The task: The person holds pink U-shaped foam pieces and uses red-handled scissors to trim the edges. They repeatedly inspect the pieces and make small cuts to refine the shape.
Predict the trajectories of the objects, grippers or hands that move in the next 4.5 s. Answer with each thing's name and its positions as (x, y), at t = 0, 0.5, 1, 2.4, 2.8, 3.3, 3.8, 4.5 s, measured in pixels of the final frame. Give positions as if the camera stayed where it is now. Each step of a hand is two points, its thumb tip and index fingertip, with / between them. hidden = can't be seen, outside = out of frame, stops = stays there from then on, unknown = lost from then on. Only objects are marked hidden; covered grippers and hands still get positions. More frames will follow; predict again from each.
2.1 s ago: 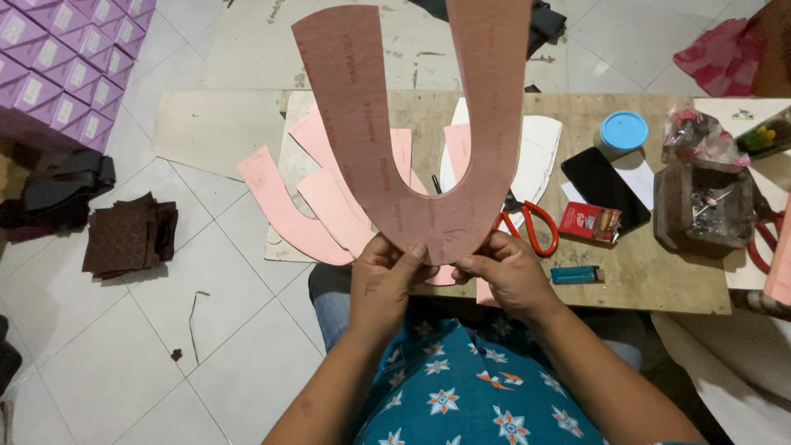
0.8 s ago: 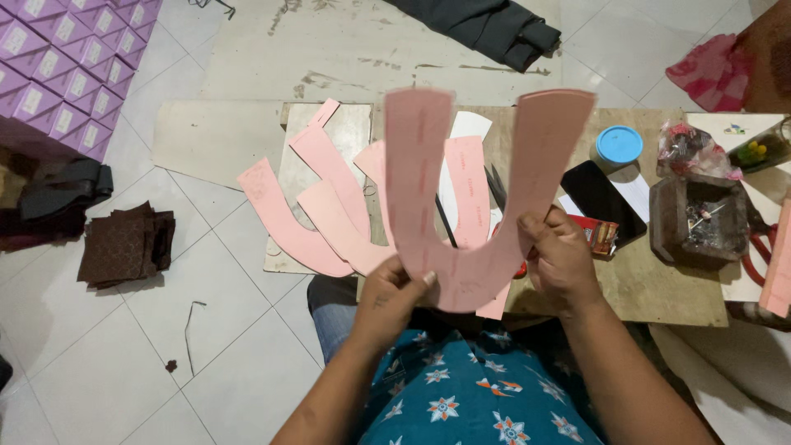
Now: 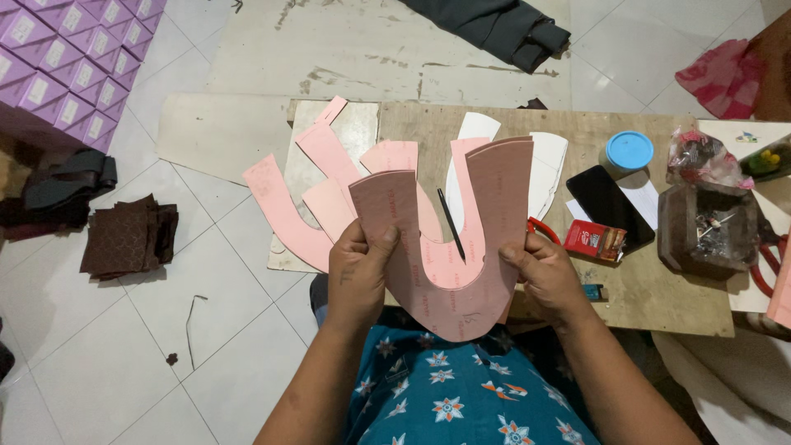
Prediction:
pink U-shaped piece with red printed lettering: (454, 309) (448, 257) (440, 253) (442, 238) (443, 241) (462, 284) (465, 307) (462, 302)
left hand: (391, 230)/(398, 219) (329, 216)/(334, 203) (319, 223)/(325, 215) (398, 251)/(407, 251) (398, 254)/(410, 254) (417, 279)/(428, 282) (414, 268)/(420, 264) (412, 260)/(420, 256)
right hand: (506, 248)/(495, 244) (496, 262)/(484, 253) (492, 253)/(476, 246) (495, 244)/(485, 238) (495, 246)/(485, 244) (514, 234)/(504, 227) (531, 228)/(525, 220) (536, 220)/(532, 215)

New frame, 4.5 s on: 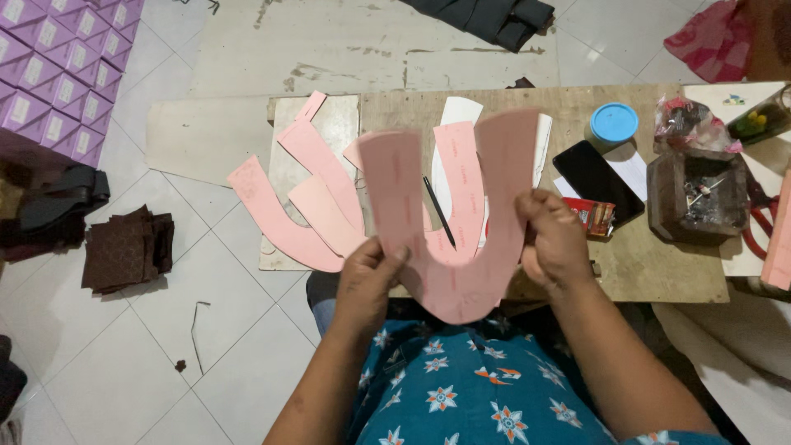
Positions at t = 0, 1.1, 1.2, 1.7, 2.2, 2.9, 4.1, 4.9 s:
pink U-shaped piece with red printed lettering: (456, 288) (424, 237) (424, 237) (426, 239) (428, 238) (425, 238) (430, 235) (426, 258)
left hand: (403, 251)/(411, 246) (407, 252)/(420, 250) (406, 253)/(419, 252) (409, 254)/(421, 253) (404, 251)/(413, 249) (398, 250)/(413, 246) (395, 245)/(404, 238) (365, 234)/(370, 221)
right hand: (526, 201)/(521, 196) (485, 228)/(481, 226) (486, 229)/(480, 228) (485, 231)/(482, 231) (482, 228)/(475, 229) (474, 239)/(469, 235) (476, 236)/(472, 235) (469, 251)/(467, 250)

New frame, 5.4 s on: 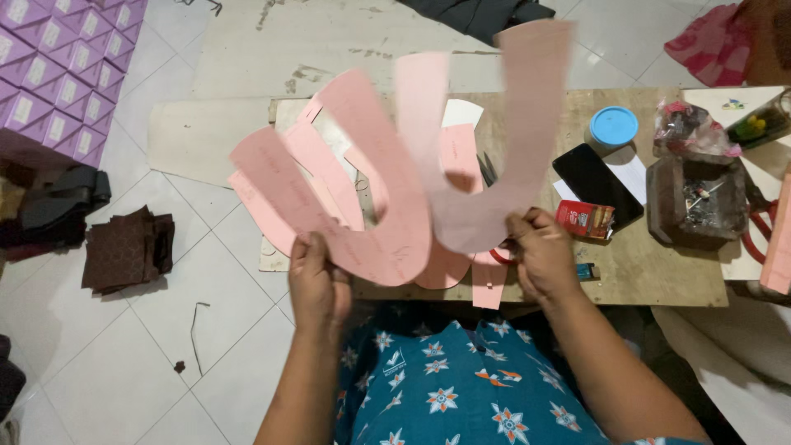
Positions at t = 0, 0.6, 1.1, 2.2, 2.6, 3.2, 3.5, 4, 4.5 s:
pink U-shaped piece with red printed lettering: (383, 248) (388, 260) (399, 262) (394, 279) stops
plain pale pink U-shaped piece: (472, 216) (481, 213) (466, 219) (437, 245) (437, 247) (437, 249) stops
left hand: (314, 239)/(317, 226) (326, 239)/(333, 226) (358, 240)/(353, 222) (377, 215)/(379, 197) (378, 218)/(378, 200) (376, 220)/(378, 205) stops
right hand: (513, 215)/(510, 214) (530, 211)/(520, 211) (515, 213)/(508, 215) (507, 194)/(501, 192) (507, 197)/(501, 194) (503, 200)/(497, 197) (505, 199)/(499, 197) (506, 199)/(497, 200) (499, 208)/(497, 202)

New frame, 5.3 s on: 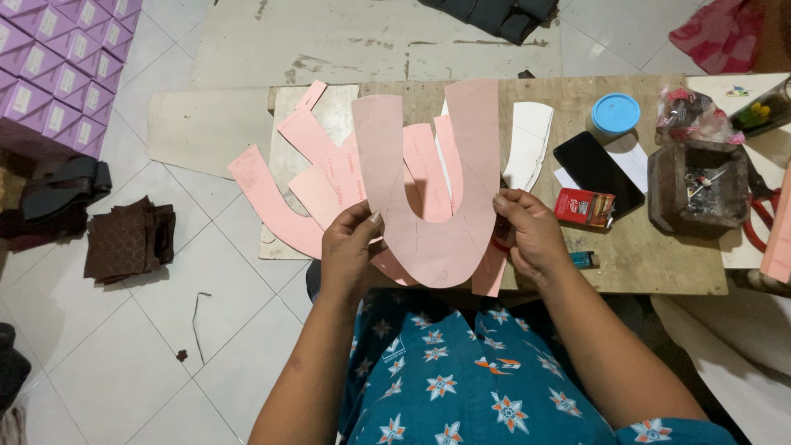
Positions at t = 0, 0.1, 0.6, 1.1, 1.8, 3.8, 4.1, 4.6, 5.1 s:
pink U-shaped piece with red printed lettering: (391, 267) (391, 267) (391, 267) (391, 267) (391, 267) (391, 267) (408, 250) (425, 216) (438, 213)
plain pale pink U-shaped piece: (436, 247) (436, 247) (437, 247) (436, 247) (436, 252) (517, 187) (525, 186) stops
left hand: (376, 214)/(379, 205) (376, 216)/(379, 206) (376, 216)/(381, 207) (376, 218)/(381, 210) (377, 224)/(383, 215) outside (385, 227)/(369, 209) (386, 226)/(376, 214) (410, 223)/(416, 217)
right hand: (499, 199)/(495, 194) (499, 200)/(495, 194) (500, 200)/(495, 197) (499, 201)/(494, 197) (498, 204)/(493, 199) (540, 182)/(550, 162) (454, 239)/(454, 244) (459, 221)/(458, 214) (475, 217)/(473, 215)

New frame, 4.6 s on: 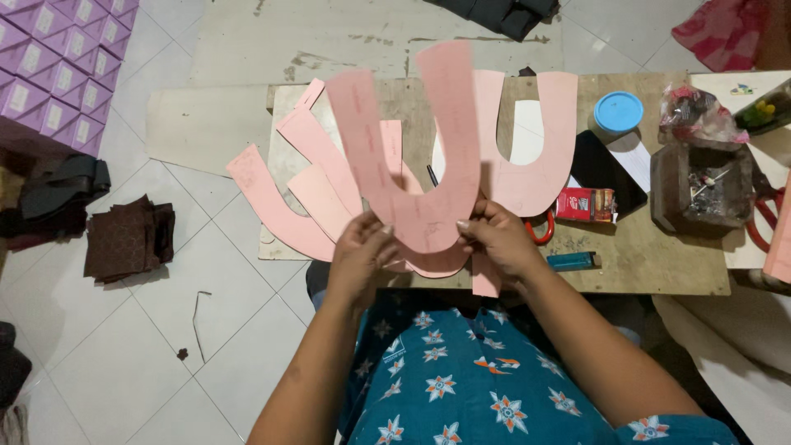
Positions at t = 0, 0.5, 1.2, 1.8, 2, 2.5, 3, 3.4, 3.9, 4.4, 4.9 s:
left hand: (386, 226)/(376, 214) (411, 222)/(417, 216) (406, 222)/(416, 214) (405, 225)/(416, 216) stops
right hand: (459, 220)/(459, 213) (475, 217)/(474, 215) (475, 223)/(472, 223) stops

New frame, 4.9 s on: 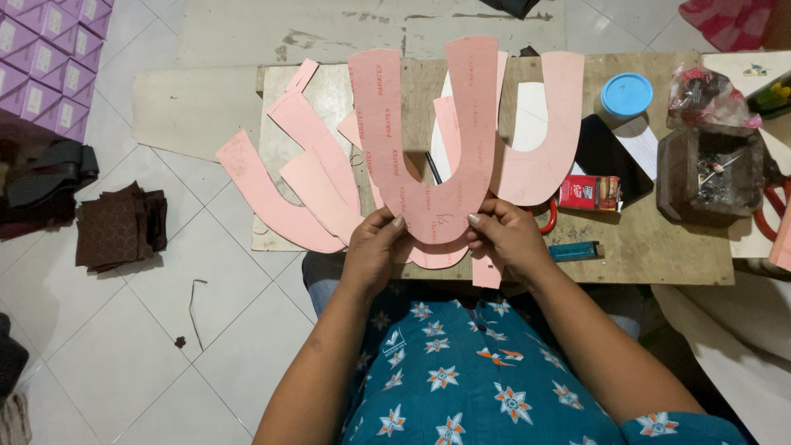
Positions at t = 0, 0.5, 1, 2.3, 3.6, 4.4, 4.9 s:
pink U-shaped piece with red printed lettering: (435, 206) (435, 207) (435, 207) (498, 160) (424, 91) (422, 102) (420, 108)
left hand: (400, 217)/(410, 208) (401, 218)/(410, 209) (401, 219)/(410, 210) (413, 215)/(409, 198) (361, 194)/(370, 187) (364, 203)/(371, 196) (360, 203)/(369, 198)
right hand: (473, 215)/(467, 214) (475, 215)/(468, 212) (474, 215)/(468, 213) (539, 149)/(537, 138) (485, 203)/(481, 190) (488, 207)/(483, 196) (487, 206)/(481, 199)

